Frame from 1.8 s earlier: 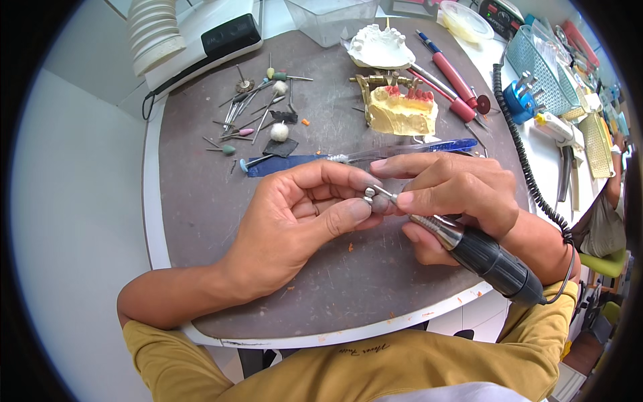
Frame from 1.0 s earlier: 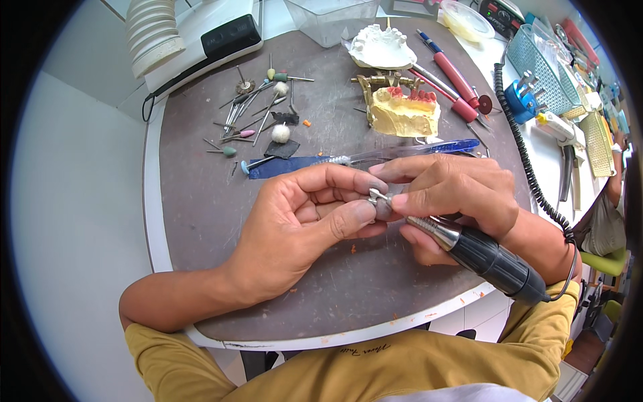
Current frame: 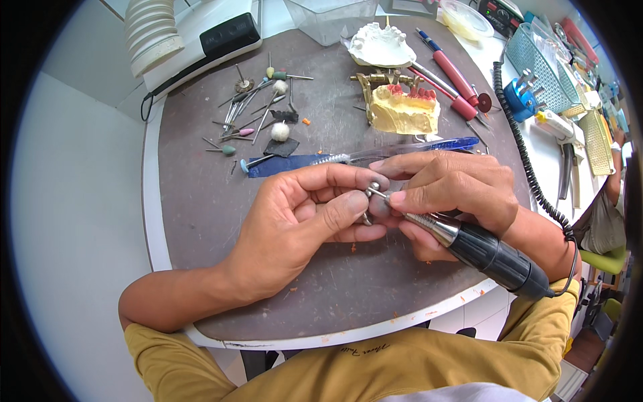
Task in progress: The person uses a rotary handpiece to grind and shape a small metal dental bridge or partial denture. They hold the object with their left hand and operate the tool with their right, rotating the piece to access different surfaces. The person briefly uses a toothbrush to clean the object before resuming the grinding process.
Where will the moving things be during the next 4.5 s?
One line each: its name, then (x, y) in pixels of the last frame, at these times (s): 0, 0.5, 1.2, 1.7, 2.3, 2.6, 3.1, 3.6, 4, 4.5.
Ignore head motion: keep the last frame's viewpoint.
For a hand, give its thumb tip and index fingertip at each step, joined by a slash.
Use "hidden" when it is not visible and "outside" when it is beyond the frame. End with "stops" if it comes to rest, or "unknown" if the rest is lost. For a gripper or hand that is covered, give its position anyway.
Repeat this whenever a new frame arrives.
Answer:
black and silver rotary handpiece: (472, 244) (472, 239) (471, 236) (473, 240) (486, 242) (518, 237) (442, 397) (405, 395) (399, 393) (397, 391)
small metal dental bridge: (370, 194) (368, 193) (369, 192) (370, 191) (374, 195) (366, 194) (328, 324) (332, 327) (334, 320) (334, 316)
left hand: (362, 197)/(378, 180) (361, 195)/(376, 175) (359, 195)/(377, 175) (365, 196)/(377, 174) (368, 204)/(371, 174) (364, 203)/(373, 176) (327, 331)/(315, 312) (336, 327)/(324, 323) (337, 317)/(324, 319) (334, 314)/(323, 319)
right hand: (400, 210)/(400, 197) (403, 206)/(403, 192) (403, 206)/(403, 189) (404, 207)/(402, 190) (423, 205)/(426, 184) (459, 184)/(472, 163) (386, 367)/(418, 359) (358, 363)/(381, 361) (337, 357)/(370, 358) (336, 352)/(365, 354)

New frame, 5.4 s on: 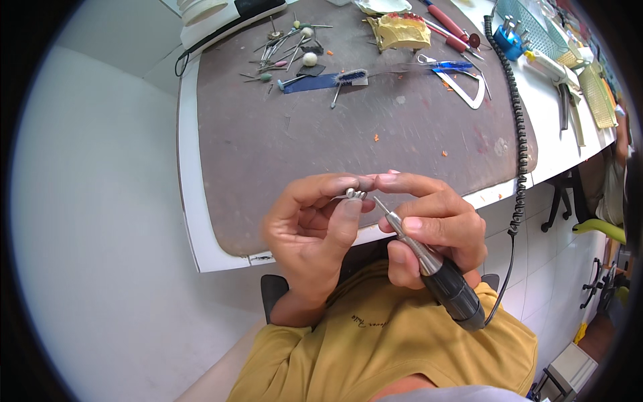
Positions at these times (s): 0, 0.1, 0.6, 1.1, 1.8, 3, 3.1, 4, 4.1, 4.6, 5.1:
small metal dental bridge: (356, 194) (354, 193) (361, 211) (362, 213) (366, 196) (364, 204) (364, 204) (369, 208) stops
left hand: (355, 202)/(346, 183) (345, 199)/(348, 177) (348, 208)/(365, 198) (351, 211)/(364, 198) (361, 205)/(361, 177) (356, 206)/(364, 189) (359, 209)/(365, 190) (369, 216)/(367, 194) stops
right hand: (373, 241)/(409, 223) (378, 240)/(411, 225) (376, 240)/(404, 226) (374, 236)/(396, 225) (380, 228)/(406, 216) (375, 231)/(394, 214) (374, 233)/(393, 216) (376, 237)/(396, 223) stops

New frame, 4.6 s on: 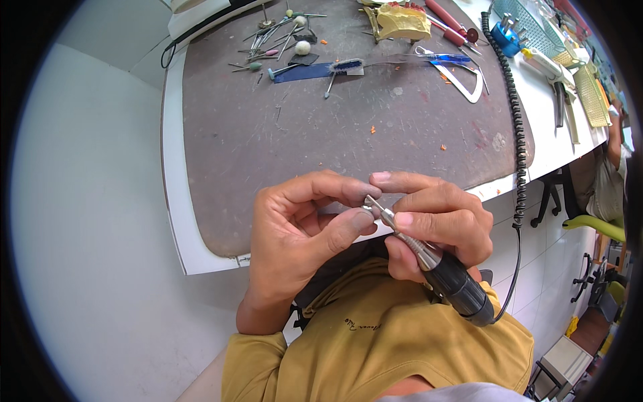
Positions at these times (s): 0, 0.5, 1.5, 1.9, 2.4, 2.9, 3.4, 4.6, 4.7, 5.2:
small metal dental bridge: (368, 205) (369, 205) (369, 206) (368, 206) (367, 206) (368, 207) (368, 207) (365, 203) (367, 199) (357, 197)
left hand: (369, 214)/(365, 190) (368, 217)/(366, 191) (366, 215)/(368, 193) (365, 215)/(367, 193) (366, 216)/(368, 194) (367, 219)/(366, 194) (366, 221)/(366, 196) (367, 211)/(365, 184) (368, 207)/(361, 182) (356, 205)/(352, 185)

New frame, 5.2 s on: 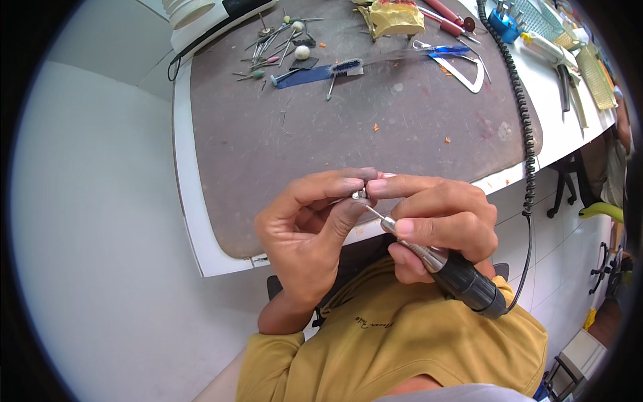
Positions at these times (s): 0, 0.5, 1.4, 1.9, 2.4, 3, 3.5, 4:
small metal dental bridge: (360, 194) (365, 206) (366, 206) (365, 208) stops
left hand: (359, 202)/(354, 183) (367, 213)/(355, 200) (366, 211)/(357, 203) (365, 211)/(356, 203) (365, 212)/(359, 208) stops

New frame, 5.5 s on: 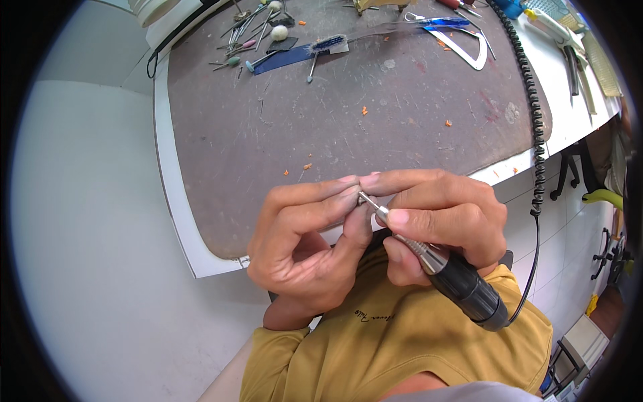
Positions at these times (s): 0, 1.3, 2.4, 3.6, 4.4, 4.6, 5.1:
left hand: (361, 203)/(349, 195) (368, 205)/(351, 186) (364, 204)/(353, 187) (364, 203)/(353, 187) (368, 204)/(355, 188) (367, 204)/(353, 187) (361, 196)/(344, 174)

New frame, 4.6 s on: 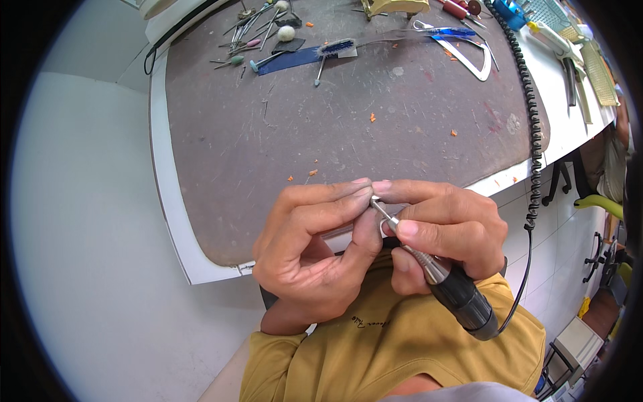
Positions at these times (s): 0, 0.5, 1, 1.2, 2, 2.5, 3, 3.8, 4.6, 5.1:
black and silver rotary handpiece: (450, 283) (462, 276) (452, 296) (467, 290) (458, 285) stops
small metal dental bridge: (374, 201) (369, 204) (360, 194) (355, 196) (363, 220) (368, 219) stops
left hand: (373, 212)/(362, 195) (369, 204)/(354, 183) (358, 212)/(344, 174) (357, 219)/(351, 179) (350, 233)/(363, 198) (354, 225)/(365, 197) (351, 232)/(364, 201) (364, 234)/(367, 201) (357, 228)/(366, 198) (357, 230)/(366, 198)
right hand: (382, 240)/(404, 222) (393, 238)/(416, 218) (379, 276)/(399, 249) (392, 259)/(422, 241) (387, 252)/(409, 226) (383, 248)/(413, 231) (380, 246)/(404, 230) (384, 252)/(407, 232) (391, 254)/(413, 228) (383, 257)/(405, 235)

